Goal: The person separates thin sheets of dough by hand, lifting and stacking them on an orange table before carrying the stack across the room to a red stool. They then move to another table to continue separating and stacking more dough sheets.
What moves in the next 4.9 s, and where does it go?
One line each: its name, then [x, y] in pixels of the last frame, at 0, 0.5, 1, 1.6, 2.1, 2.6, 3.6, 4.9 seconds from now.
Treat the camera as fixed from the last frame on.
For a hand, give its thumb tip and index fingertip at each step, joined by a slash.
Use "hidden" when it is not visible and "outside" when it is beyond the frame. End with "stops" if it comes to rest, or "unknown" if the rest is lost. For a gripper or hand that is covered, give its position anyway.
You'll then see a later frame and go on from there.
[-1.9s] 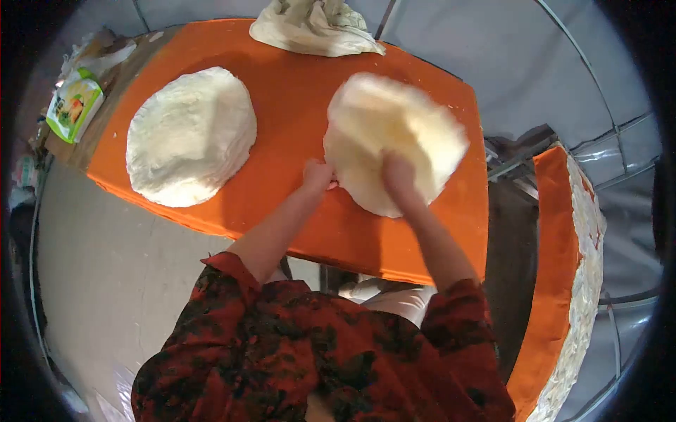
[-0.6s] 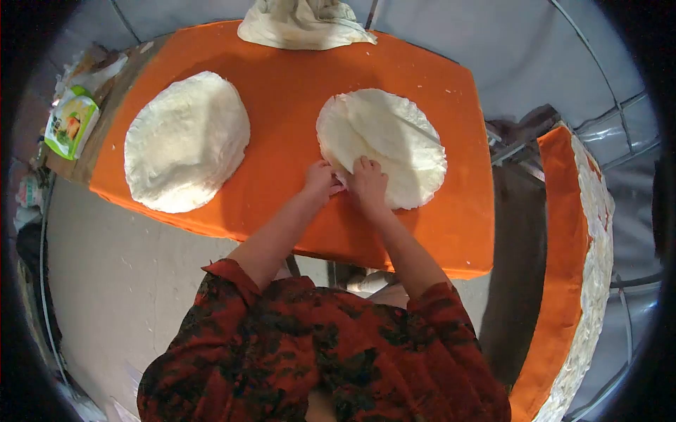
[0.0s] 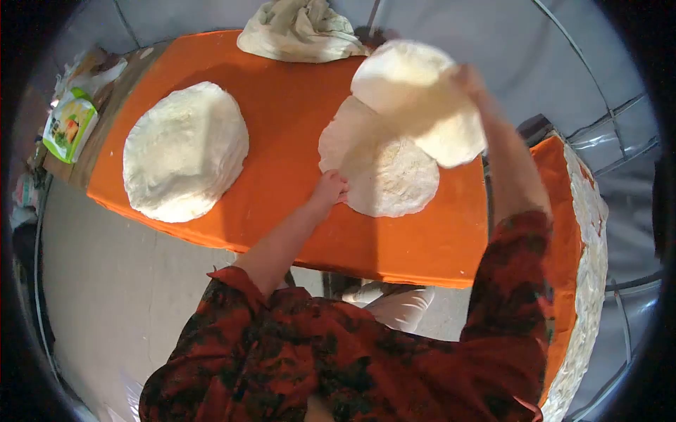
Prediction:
thin bunch of round dough sheets: [420, 100] [431, 70] [380, 154] [377, 173] [361, 211] [354, 212] [371, 175] [345, 207]
left hand: [346, 185]/[341, 173] [348, 186]/[340, 172] [329, 175]/[322, 172] [316, 171]/[331, 175] [299, 210]/[316, 211] [298, 210]/[313, 207] [285, 206]/[295, 206] [297, 217]/[292, 202]
right hand: [451, 73]/[455, 69] [466, 74]/[467, 73] [367, 192]/[370, 187] [373, 219]/[370, 211] [342, 197]/[340, 187] [308, 172]/[307, 171] [387, 148]/[385, 141] [402, 221]/[407, 220]

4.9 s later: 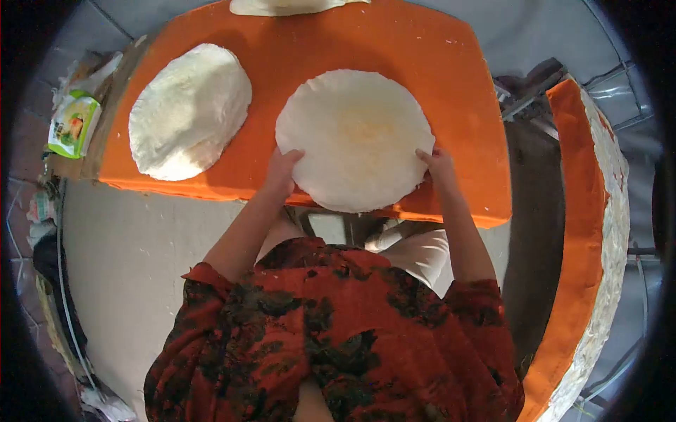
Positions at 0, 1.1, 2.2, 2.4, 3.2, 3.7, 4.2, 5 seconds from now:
thin bunch of round dough sheets: [355, 139] [351, 137] [358, 146] [359, 144] [347, 143] [338, 148] [253, 82] [168, 113]
left hand: [303, 151]/[299, 139] [319, 195]/[316, 171] [312, 181]/[322, 174] [288, 151]/[301, 151] [279, 134]/[294, 125] [279, 164]/[285, 153] [187, 124]/[190, 105] [124, 170]/[144, 152]
right hand: [417, 152]/[422, 152] [362, 191]/[352, 171] [403, 191]/[395, 185] [409, 191]/[410, 176] [416, 187]/[410, 179] [431, 147]/[416, 150] [359, 39]/[352, 20] [217, 57]/[220, 45]

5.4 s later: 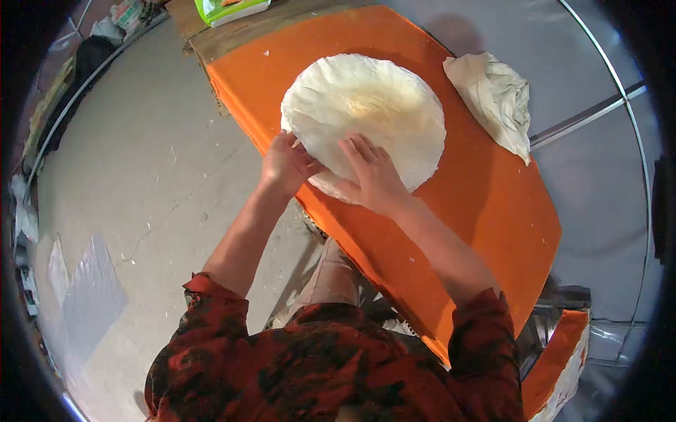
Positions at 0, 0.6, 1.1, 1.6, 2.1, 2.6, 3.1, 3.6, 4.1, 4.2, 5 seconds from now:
thin bunch of round dough sheets: [364, 121] [361, 123] [358, 124] [361, 123] [362, 122] [375, 120] [370, 113] [375, 91] [366, 122] [367, 123] hidden
thick stack of round dough sheets: [384, 196] [384, 196] [384, 196] [384, 196] [384, 196] [384, 196] [384, 196] [384, 196] [384, 196] [384, 196] [407, 128]
left hand: [289, 128]/[313, 127] [321, 147]/[314, 133] [311, 143]/[315, 135] [318, 150]/[315, 135] [309, 143]/[313, 134] [333, 133]/[339, 131] [314, 132]/[319, 125] [307, 101]/[314, 90] [302, 120]/[293, 108] [301, 123]/[285, 109] [320, 142]/[322, 108]
right hand: [343, 175]/[350, 140] [343, 164]/[340, 148] [337, 162]/[339, 152] [347, 165]/[345, 148] [343, 168]/[343, 146] [361, 157]/[363, 147] [448, 133]/[434, 135] [457, 117]/[454, 110] [435, 149]/[431, 152] [434, 148]/[429, 153] [407, 146]/[429, 128]

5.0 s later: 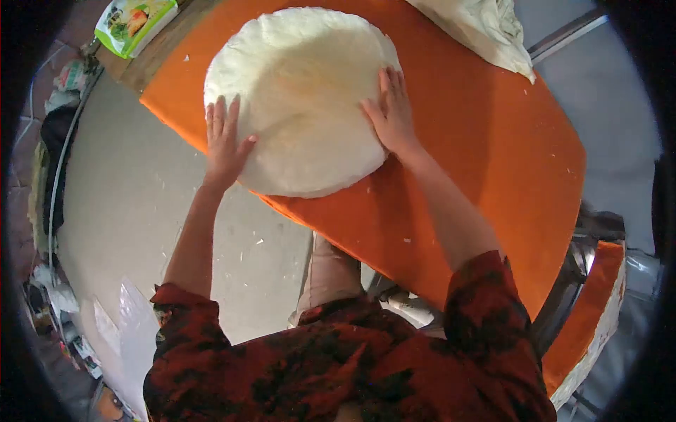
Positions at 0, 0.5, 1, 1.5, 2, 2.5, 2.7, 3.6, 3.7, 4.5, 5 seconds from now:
thick stack of round dough sheets: [303, 102] [344, 30] [269, 18] [196, 84] [213, 121] [209, 99] [218, 100] [217, 105] [224, 104] [220, 154] [217, 138]
right hand: [362, 102]/[386, 69] [365, 103]/[387, 67] [335, 36]/[344, 20] [334, 33]/[342, 37] [335, 37]/[342, 46] [324, 40]/[346, 51] [328, 42]/[351, 54] [326, 41]/[342, 54] [324, 39]/[341, 53] [372, 117]/[375, 135] [372, 81]/[380, 90]

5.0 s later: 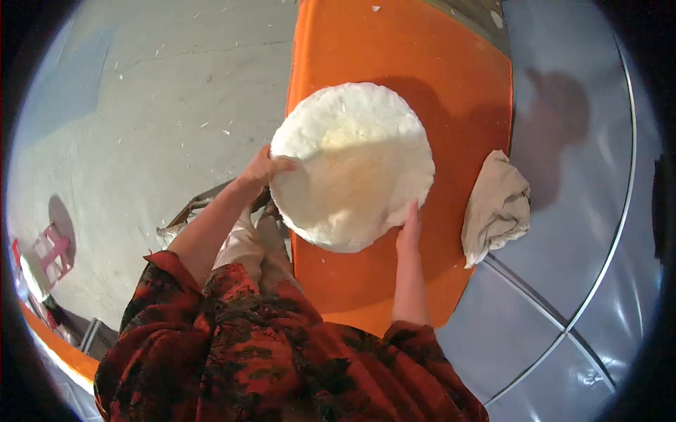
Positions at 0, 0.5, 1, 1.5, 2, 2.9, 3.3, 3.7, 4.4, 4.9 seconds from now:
thick stack of round dough sheets: [352, 167] [349, 166] [334, 171] [323, 175] [301, 164] [207, 104] [43, 133] [26, 211] hidden [25, 263]
left hand: [294, 165]/[291, 151] [298, 164]/[295, 150] [282, 153]/[286, 138] [273, 138]/[278, 124] [249, 123]/[254, 115] [144, 105]/[153, 98] unknown
right hand: [414, 199]/[409, 198] [411, 183]/[407, 194] [397, 199]/[389, 199] [378, 207]/[370, 207] [358, 202]/[353, 198] [150, 94]/[175, 99] unknown

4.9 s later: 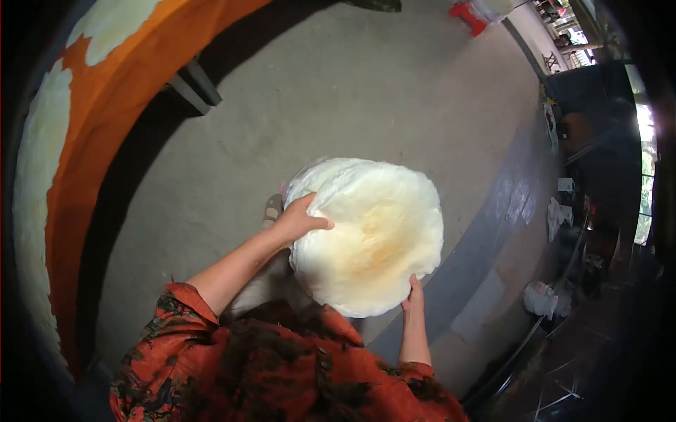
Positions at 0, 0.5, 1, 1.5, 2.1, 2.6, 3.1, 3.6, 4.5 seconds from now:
thick stack of round dough sheets: [369, 238] [372, 257] [372, 245] [364, 232] [364, 232] [364, 232] hidden hidden hidden
left hand: [331, 225]/[330, 202] [323, 222]/[306, 202] [329, 204]/[311, 185] unknown

